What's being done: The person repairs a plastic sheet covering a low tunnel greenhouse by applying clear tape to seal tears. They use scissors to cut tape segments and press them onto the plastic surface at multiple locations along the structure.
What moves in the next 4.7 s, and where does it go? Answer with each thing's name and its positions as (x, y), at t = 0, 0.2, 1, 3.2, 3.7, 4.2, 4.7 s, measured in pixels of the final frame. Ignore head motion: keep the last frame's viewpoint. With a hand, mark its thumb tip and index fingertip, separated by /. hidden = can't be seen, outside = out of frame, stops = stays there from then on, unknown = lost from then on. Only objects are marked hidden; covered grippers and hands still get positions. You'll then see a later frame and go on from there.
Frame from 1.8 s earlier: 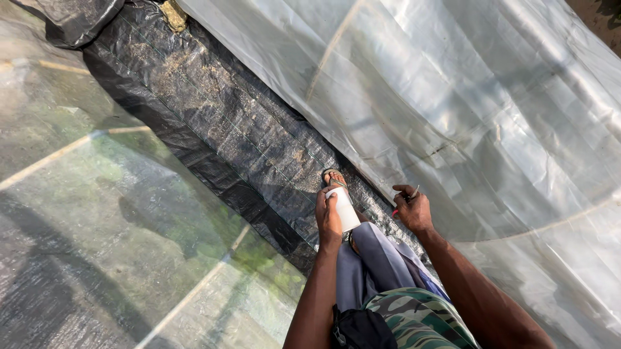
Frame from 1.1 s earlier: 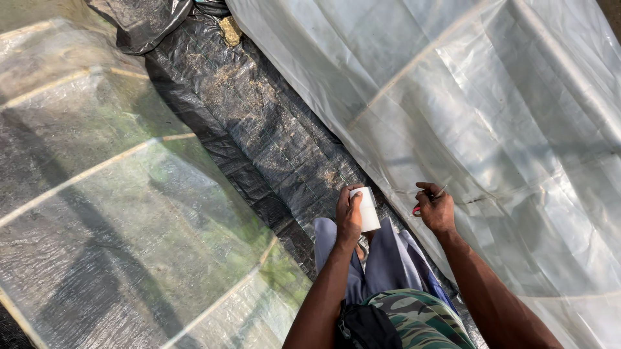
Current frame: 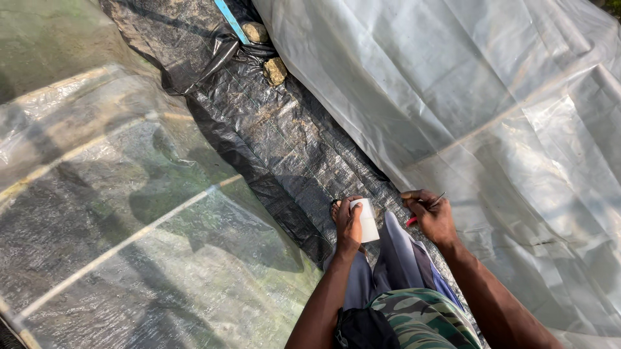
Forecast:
roll of clear tape: (366, 220) (355, 214) (303, 178) (196, 101) (195, 75) (191, 64) (157, 68)
red-handled scissors: (427, 208) (429, 233) hidden hidden outside (286, 38) (248, 30)
left hand: (359, 204)/(362, 199) (347, 198)/(352, 193) (290, 164)/(298, 161) (176, 86)/(184, 87) (175, 58)/(188, 61) (171, 47)/(183, 49) (135, 56)/(148, 54)
right hand: (410, 200)/(403, 195) (390, 237)/(379, 241) (228, 112)/(225, 126) unknown

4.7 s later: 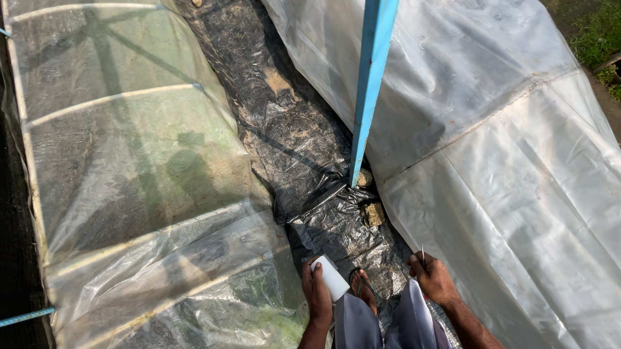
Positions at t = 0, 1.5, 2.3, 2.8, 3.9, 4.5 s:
roll of clear tape: (331, 277) (275, 164) (238, 81) (216, 62) (279, 13) (317, 7)
red-handled scissors: (423, 261) (337, 153) (298, 87) (289, 69) (336, 57) (350, 69)
left hand: (316, 264)/(322, 257) (260, 155)/(264, 151) (229, 70)/(236, 72) (208, 50)/(215, 51) outside/(288, 2) outside/(333, 2)
right hand: (414, 258)/(411, 267) (330, 154)/(335, 160) (290, 88)/(296, 96) (282, 67)/(286, 77) (332, 53)/(332, 62) (348, 65)/(342, 72)

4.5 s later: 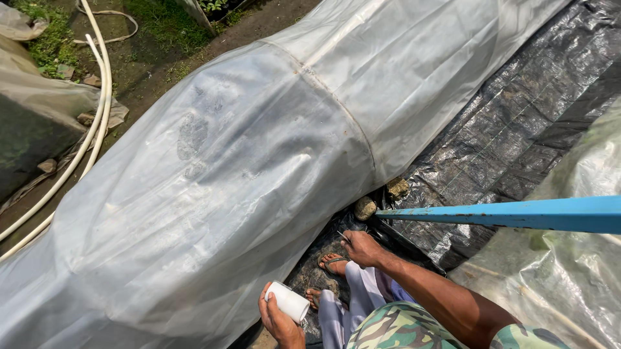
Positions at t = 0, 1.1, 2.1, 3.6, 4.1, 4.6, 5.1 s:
roll of clear tape: (288, 302) outside outside outside outside outside outside
red-handled scissors: (345, 238) (291, 263) outside outside outside outside outside
left hand: (270, 294)/(270, 282) outside outside outside outside outside outside
right hand: (342, 242)/(349, 246) (291, 272)/(295, 269) outside outside outside outside outside

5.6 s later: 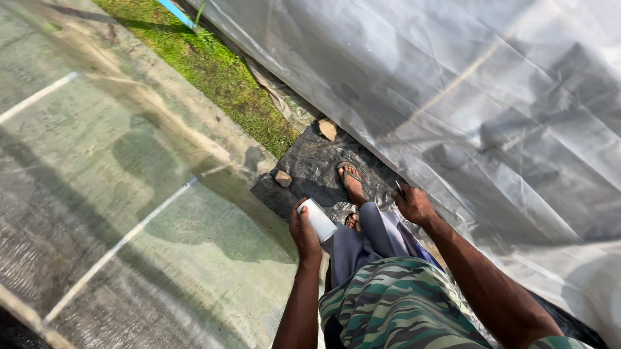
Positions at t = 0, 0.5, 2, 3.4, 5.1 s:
roll of clear tape: (317, 220) (280, 184) (58, 28) outside outside
red-handled scissors: (400, 189) (364, 123) outside outside hidden
left hand: (301, 208)/(305, 199) (260, 176)/(264, 168) (40, 26)/(46, 22) outside outside
right hand: (393, 193)/(398, 198) (356, 128)/(360, 133) outside outside outside

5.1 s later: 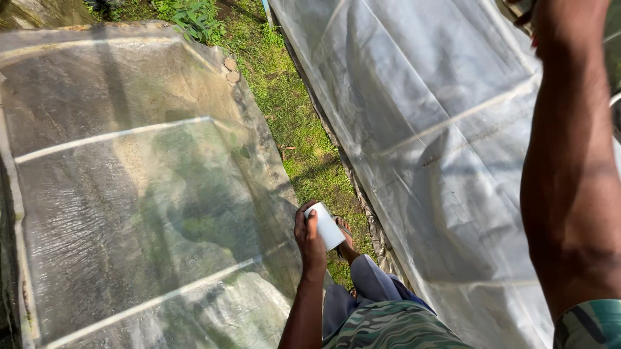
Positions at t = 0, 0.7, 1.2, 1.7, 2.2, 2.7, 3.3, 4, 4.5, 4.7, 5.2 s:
roll of clear tape: (325, 226) (304, 154) (253, 95) (248, 73) (259, 9) outside outside outside outside outside outside
red-handled scissors: hidden (399, 154) (348, 126) (342, 99) (340, 59) (359, 12) outside outside outside outside outside
left hand: (311, 214)/(314, 204) (295, 139)/(300, 136) (246, 81)/(252, 80) (243, 59)/(249, 59) outside outside outside outside outside outside outside
right hand: (513, 3)/outside (391, 155)/(386, 158) (341, 121)/(339, 128) (337, 95)/(334, 104) (336, 54)/(335, 61) (356, 10)/(368, 7) outside outside outside outside outside

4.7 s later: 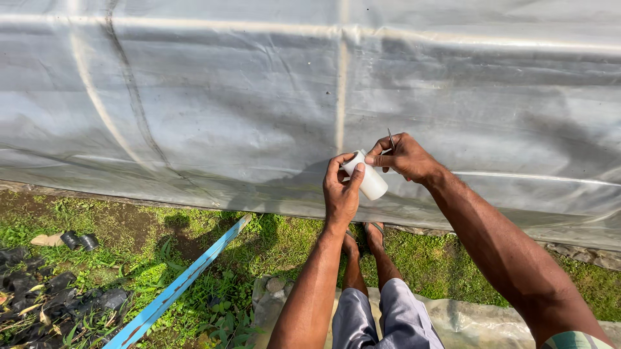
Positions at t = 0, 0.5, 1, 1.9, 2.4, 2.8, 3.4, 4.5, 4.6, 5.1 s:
roll of clear tape: (367, 175) (382, 182) (384, 152) (386, 88) (383, 84) (384, 83) (383, 84) (377, 87) (373, 86) (371, 89)
red-handled scissors: (393, 147) (401, 145) (392, 122) (393, 45) (388, 45) (384, 47) (395, 42) (383, 55) (391, 55) (440, 181)
left hand: (361, 165)/(355, 156) (373, 183)/(371, 171) (382, 141)/(369, 152) (377, 78)/(375, 94) (374, 75)/(373, 91) (374, 74)/(373, 92) (375, 74)/(372, 91) (369, 78)/(364, 95) (367, 79)/(363, 92) (360, 81)/(361, 82)
right hand: (368, 162)/(371, 163) (383, 166)/(386, 166) (383, 135)/(385, 134) (381, 62)/(391, 52) (376, 60)/(387, 46) (376, 60)/(386, 45) (378, 54)/(398, 42) (390, 67)/(394, 44) (396, 70)/(398, 52) (432, 190)/(424, 181)

